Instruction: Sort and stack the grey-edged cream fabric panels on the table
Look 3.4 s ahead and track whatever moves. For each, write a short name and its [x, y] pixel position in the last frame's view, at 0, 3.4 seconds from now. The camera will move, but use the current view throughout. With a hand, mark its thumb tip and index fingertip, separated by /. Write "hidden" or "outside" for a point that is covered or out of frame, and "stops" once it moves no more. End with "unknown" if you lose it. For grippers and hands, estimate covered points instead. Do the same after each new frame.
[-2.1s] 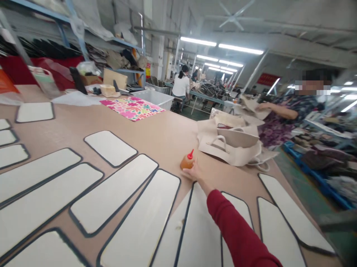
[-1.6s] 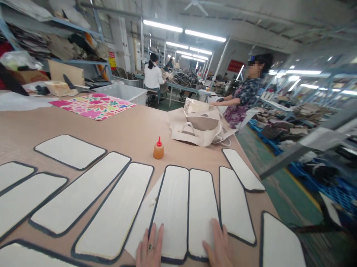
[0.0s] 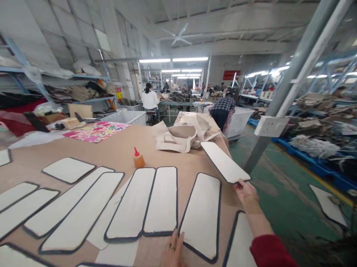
long grey-edged cream panel: [225, 161] [300, 240]
short grey-edged cream panel: [241, 243] [207, 211]
left hand: [175, 263]/[181, 234] [187, 216]/[184, 203]
right hand: [237, 177]/[238, 179] outside

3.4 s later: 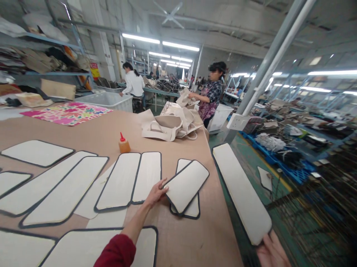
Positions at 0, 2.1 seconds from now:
left hand: [170, 187]/[168, 179] [162, 219]/[179, 215]

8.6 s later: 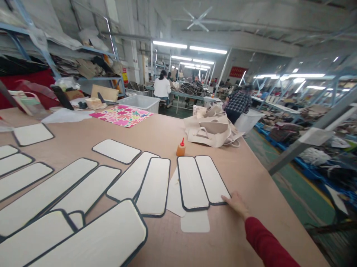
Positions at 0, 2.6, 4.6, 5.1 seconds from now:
grey-edged cream panel: [192, 182] [189, 181] [246, 193] [244, 199]
glue-stained plain cream sheet: [175, 194] [175, 194] [228, 213] [227, 229]

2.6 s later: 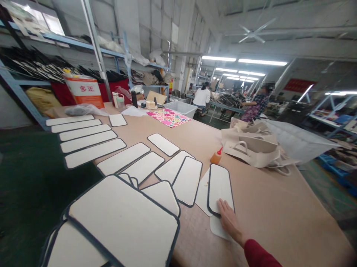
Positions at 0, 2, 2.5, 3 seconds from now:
grey-edged cream panel: [220, 189] [296, 221] [294, 225] [272, 230]
glue-stained plain cream sheet: [203, 193] [272, 227] [271, 239] [255, 257]
right hand: [228, 217]/[218, 202] outside outside outside

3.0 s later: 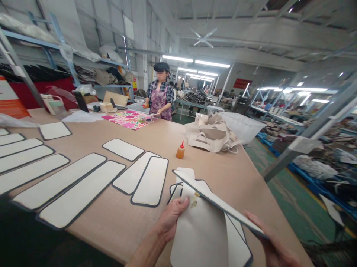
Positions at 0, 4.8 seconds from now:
short grey-edged cream panel: [123, 149] [134, 147]
right hand: [259, 234]/[251, 218] [143, 156]/[144, 154]

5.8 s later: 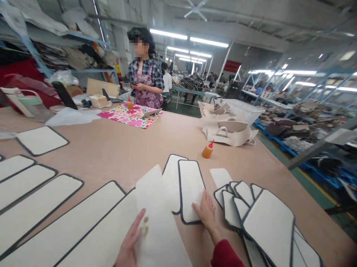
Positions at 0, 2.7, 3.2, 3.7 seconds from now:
glue-stained plain cream sheet: [159, 222] [163, 175] [166, 198] [192, 207]
grey-edged cream panel: [192, 190] hidden [282, 239] [282, 239]
grey-edged cream panel: [172, 180] hidden outside hidden
left hand: [142, 225]/[144, 213] [155, 175]/[153, 171] [160, 196]/[155, 182] [184, 204]/[182, 196]

